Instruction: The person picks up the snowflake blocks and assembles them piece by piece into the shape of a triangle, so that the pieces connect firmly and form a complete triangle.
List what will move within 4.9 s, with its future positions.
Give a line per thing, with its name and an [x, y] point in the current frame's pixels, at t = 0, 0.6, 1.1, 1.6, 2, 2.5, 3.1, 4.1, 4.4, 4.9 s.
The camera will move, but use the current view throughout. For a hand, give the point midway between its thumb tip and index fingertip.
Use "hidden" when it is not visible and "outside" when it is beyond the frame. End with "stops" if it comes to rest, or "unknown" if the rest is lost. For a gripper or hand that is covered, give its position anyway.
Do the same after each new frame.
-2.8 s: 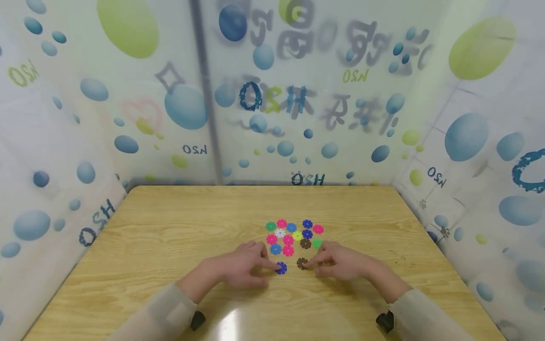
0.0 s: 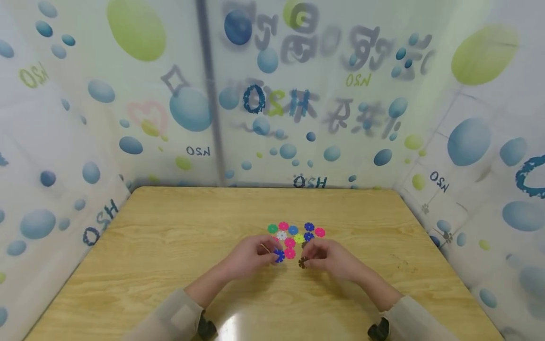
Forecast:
dark blue snowflake block: [279, 256] [284, 250] [283, 249] [282, 249] [282, 250] [281, 250] [277, 246] stops
brown snowflake block: [302, 262] [295, 248] [294, 248] [293, 248] [292, 250] [291, 250] [288, 247] stops
right hand: [300, 261] [294, 248] [290, 249] [290, 250] [289, 252] [288, 251] [299, 249] [317, 254] stops

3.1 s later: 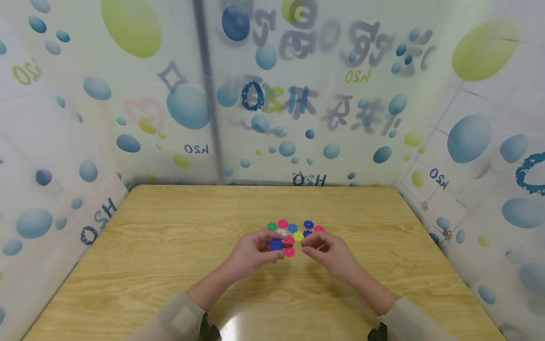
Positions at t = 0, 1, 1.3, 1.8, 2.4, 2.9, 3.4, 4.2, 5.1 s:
light green snowflake block: hidden [317, 246] [318, 251] [320, 251] [321, 253] [308, 249] [298, 247] [295, 248] [292, 250]
right hand: [299, 247] [316, 252] [316, 252] [316, 253] [315, 254] [305, 246] [296, 244] [292, 245] [288, 250]

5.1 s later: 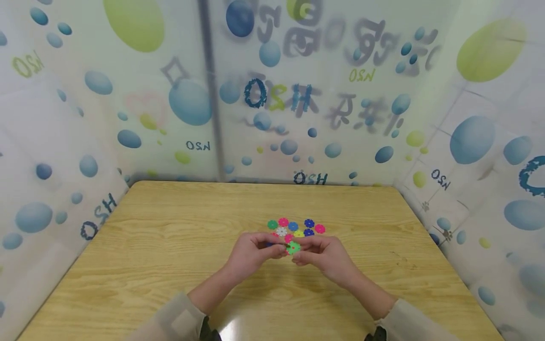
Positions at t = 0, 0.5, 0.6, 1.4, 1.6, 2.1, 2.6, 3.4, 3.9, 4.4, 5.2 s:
pink snowflake block: [320, 228] [320, 228] [320, 228] [320, 228] [320, 228] [320, 228] [320, 228] [323, 234] [326, 237] [313, 243] [299, 246]
right hand: [289, 248] [287, 248] [288, 248] [289, 249] [289, 250] [309, 241] [319, 233] [318, 235] [320, 239] [309, 242] [296, 249]

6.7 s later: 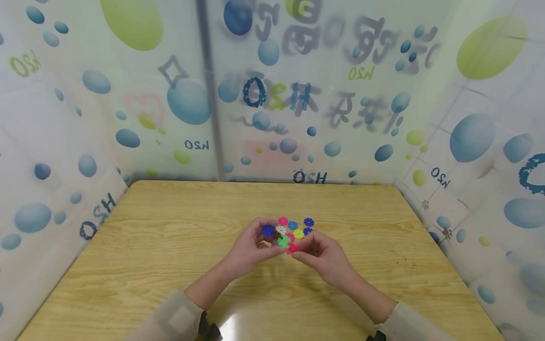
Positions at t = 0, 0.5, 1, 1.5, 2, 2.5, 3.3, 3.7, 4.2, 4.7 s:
dark blue snowflake block: [268, 231] [271, 228] [271, 229] [263, 243] [260, 245] [259, 244] [260, 244] [260, 245] stops
brown snowflake block: [307, 242] [307, 242] [307, 242] [307, 242] [307, 242] [307, 242] [313, 251] [302, 247] stops
left hand: [276, 237] [276, 233] [275, 235] [279, 249] stops
right hand: [290, 252] [289, 253] [288, 254] [290, 252] [304, 243] [305, 248] [307, 252] [299, 245] [296, 246] [295, 248]

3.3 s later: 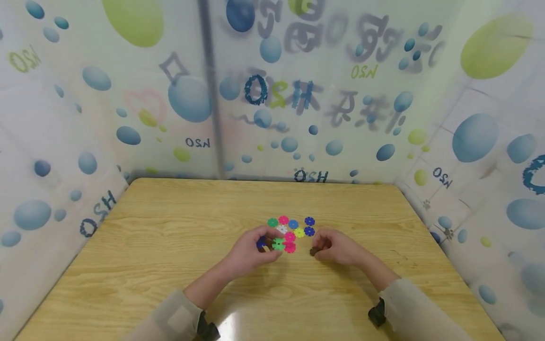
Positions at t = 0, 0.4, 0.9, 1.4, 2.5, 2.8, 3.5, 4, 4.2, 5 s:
dark blue snowflake block: [261, 243] [261, 244] [262, 243] [264, 246] [265, 249] [265, 249] [265, 249] [274, 229] stops
brown snowflake block: [270, 243] [269, 243] [270, 244] [272, 245] [273, 247] [273, 247] [273, 248] [280, 237] stops
pink snowflake block: [289, 245] [289, 245] [290, 245] [291, 248] [292, 248] [291, 248] [291, 250] [293, 253] [291, 252] [281, 261]
brown snowflake block: [314, 250] [303, 246] [302, 247] [301, 249] [302, 251] [302, 252] [301, 252] [300, 261] [296, 262] [281, 271]
left hand: [278, 246] [278, 246] [279, 246] [280, 249] [281, 249] [281, 250] [282, 251] [278, 236] stops
right hand: [308, 251] [300, 244] [297, 245] [296, 247] [296, 248] [296, 249] [295, 249] [294, 257] [292, 258] [301, 244]

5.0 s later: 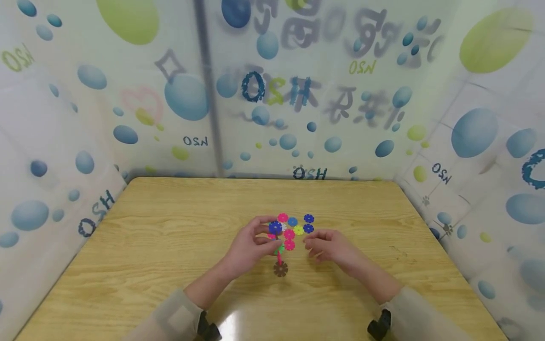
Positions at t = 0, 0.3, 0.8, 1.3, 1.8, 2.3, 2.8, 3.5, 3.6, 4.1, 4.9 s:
dark blue snowflake block: [276, 227] [278, 229] [279, 230] [279, 231] [279, 231] [279, 230] [277, 230] [280, 233] [280, 234] [282, 235] [284, 238]
light green snowflake block: [280, 249] [281, 250] [281, 252] [282, 252] [282, 252] [281, 253] [280, 253] [283, 255] [283, 254] [284, 256] [286, 260]
pink snowflake block: [279, 259] [281, 261] [280, 263] [281, 263] [281, 262] [280, 262] [278, 263] [282, 265] [282, 265] [283, 267] [285, 272]
brown snowflake block: [280, 269] [281, 270] [281, 273] [281, 273] [281, 273] [280, 272] [278, 272] [283, 276] [282, 276] [283, 277] [284, 282]
dark blue snowflake block: [308, 228] [308, 228] [309, 229] [312, 236] [311, 237] [312, 236] [315, 235] [298, 232] [297, 232] [294, 232] [293, 237]
left hand: [275, 231] [277, 233] [278, 233] [278, 234] [279, 234] [277, 235] [276, 234] [279, 236] [279, 237] [281, 236] [284, 240]
right hand: [300, 242] [309, 229] [307, 229] [308, 234] [306, 234] [306, 235] [308, 236] [297, 233] [296, 233] [290, 234] [291, 240]

